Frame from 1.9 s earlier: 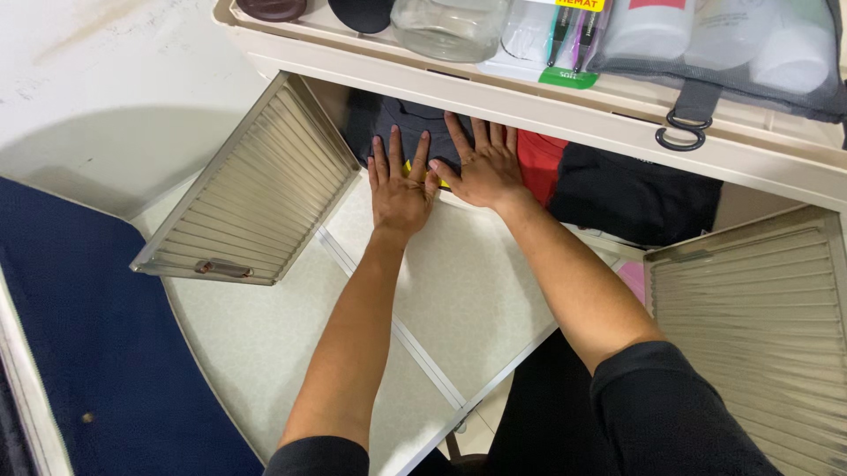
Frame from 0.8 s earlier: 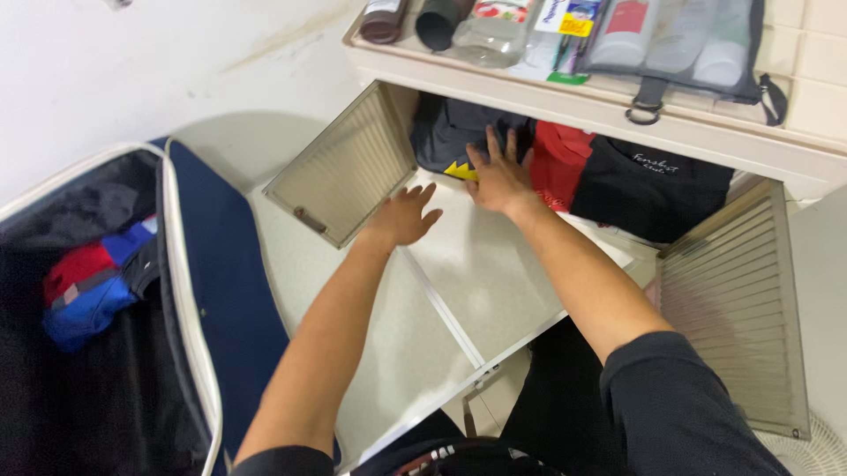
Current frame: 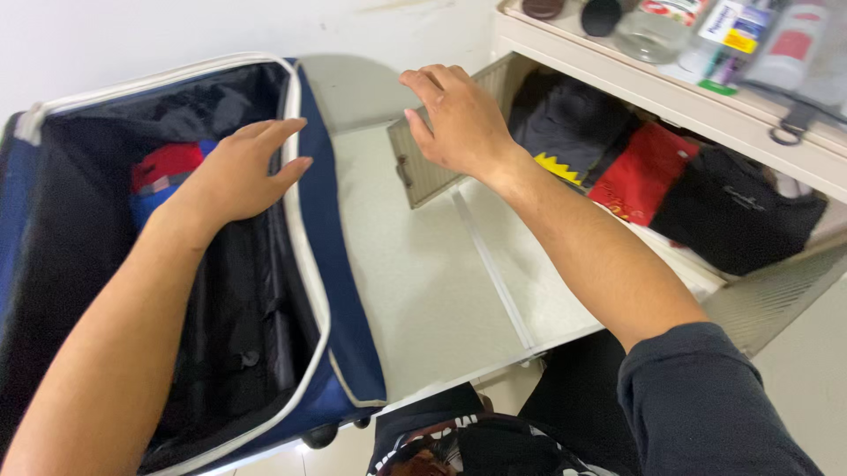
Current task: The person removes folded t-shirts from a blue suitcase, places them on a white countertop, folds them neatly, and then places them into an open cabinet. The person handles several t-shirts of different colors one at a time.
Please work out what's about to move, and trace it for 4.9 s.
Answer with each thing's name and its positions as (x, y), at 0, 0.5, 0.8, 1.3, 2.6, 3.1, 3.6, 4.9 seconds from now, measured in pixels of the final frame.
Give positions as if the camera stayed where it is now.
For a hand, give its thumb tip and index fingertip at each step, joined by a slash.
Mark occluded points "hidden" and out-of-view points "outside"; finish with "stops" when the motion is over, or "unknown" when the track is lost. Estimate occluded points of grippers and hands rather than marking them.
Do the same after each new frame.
black t-shirt with pink and blue print: (236, 180) (236, 180) (236, 180) (224, 182) (189, 151) (187, 177) (219, 150) (524, 231)
left hand: (306, 164)/(300, 119) (182, 225)/(161, 194) (180, 245)/(161, 212) (180, 251)/(165, 218) (171, 228)/(144, 212) (180, 193)/(124, 171) (191, 151)/(175, 124) (512, 236)/(508, 199)
right hand: (411, 112)/(406, 77) (247, 136)/(227, 108) (205, 152)/(177, 133) (247, 203)/(229, 159) (188, 169)/(217, 137) (198, 128)/(182, 152) (264, 125)/(226, 138) (527, 225)/(521, 211)

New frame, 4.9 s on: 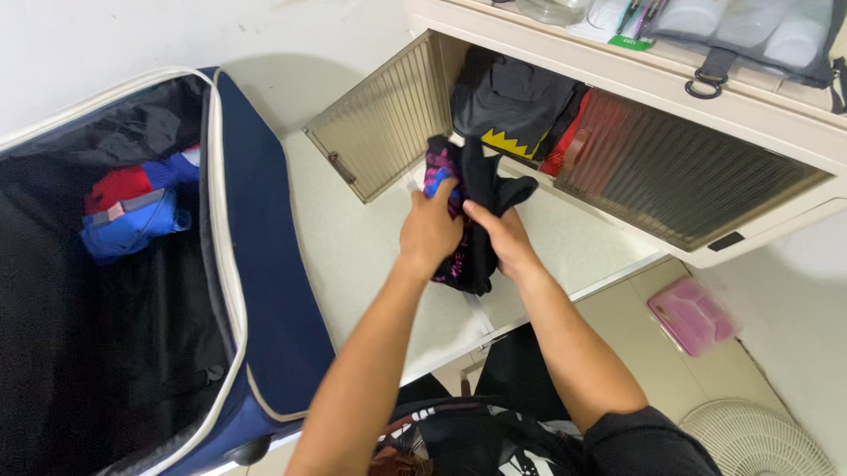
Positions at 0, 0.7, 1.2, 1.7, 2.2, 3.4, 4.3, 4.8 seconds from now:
black t-shirt with pink and blue print: (471, 212) (444, 232) (444, 238) (437, 241) (432, 243) (440, 242) (434, 238) (432, 234)
left hand: (460, 218)/(452, 180) (436, 254)/(414, 217) (426, 256)/(406, 220) (391, 261)/(377, 228) (423, 247)/(403, 228) (413, 212)/(386, 195) (409, 214)/(384, 195) (402, 213)/(386, 197)
right hand: (471, 206)/(469, 190) (431, 227)/(443, 194) (429, 229)/(431, 210) (436, 234)/(443, 208) (436, 235)/(442, 209) (469, 203)/(479, 175) (465, 224)/(484, 193) (439, 252)/(444, 224)

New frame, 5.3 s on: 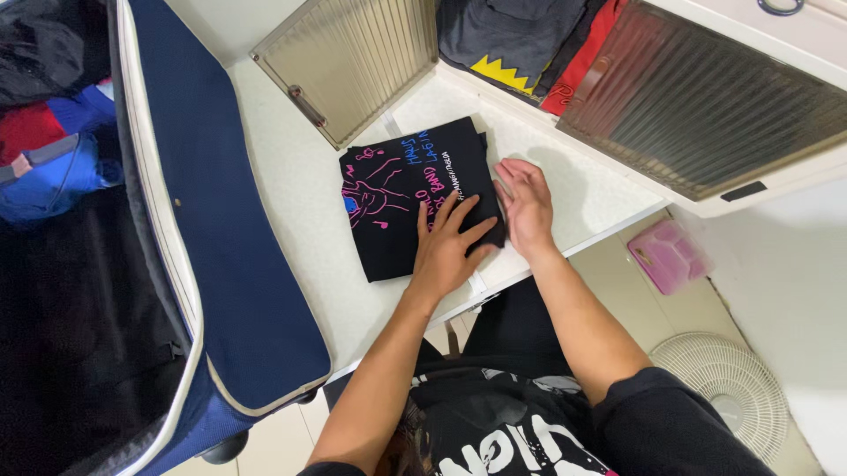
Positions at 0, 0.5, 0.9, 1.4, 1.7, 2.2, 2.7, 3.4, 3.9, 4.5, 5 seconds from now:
black t-shirt with pink and blue print: (422, 198) (429, 208) (429, 210) (427, 215) (429, 215) (436, 214) (431, 217) (424, 219) (419, 200) (438, 199) (422, 193)
left hand: (493, 252)/(492, 220) (491, 270)/(498, 250) (454, 236)/(460, 206) (392, 205)/(374, 183) (386, 204)/(362, 183) (392, 174)/(365, 157) (384, 204)/(352, 185) (380, 224)/(384, 217) (369, 211)/(382, 205) (380, 208)/(373, 186) (381, 226)/(358, 204)
right hand: (518, 178)/(511, 163) (518, 175)/(508, 163) (506, 181)/(501, 160) (405, 205)/(412, 174) (441, 194)/(451, 162) (449, 192)/(462, 158) (450, 194)/(462, 160) (430, 221)/(437, 187) (448, 237)/(425, 200) (503, 160)/(487, 149) (438, 212)/(456, 176)

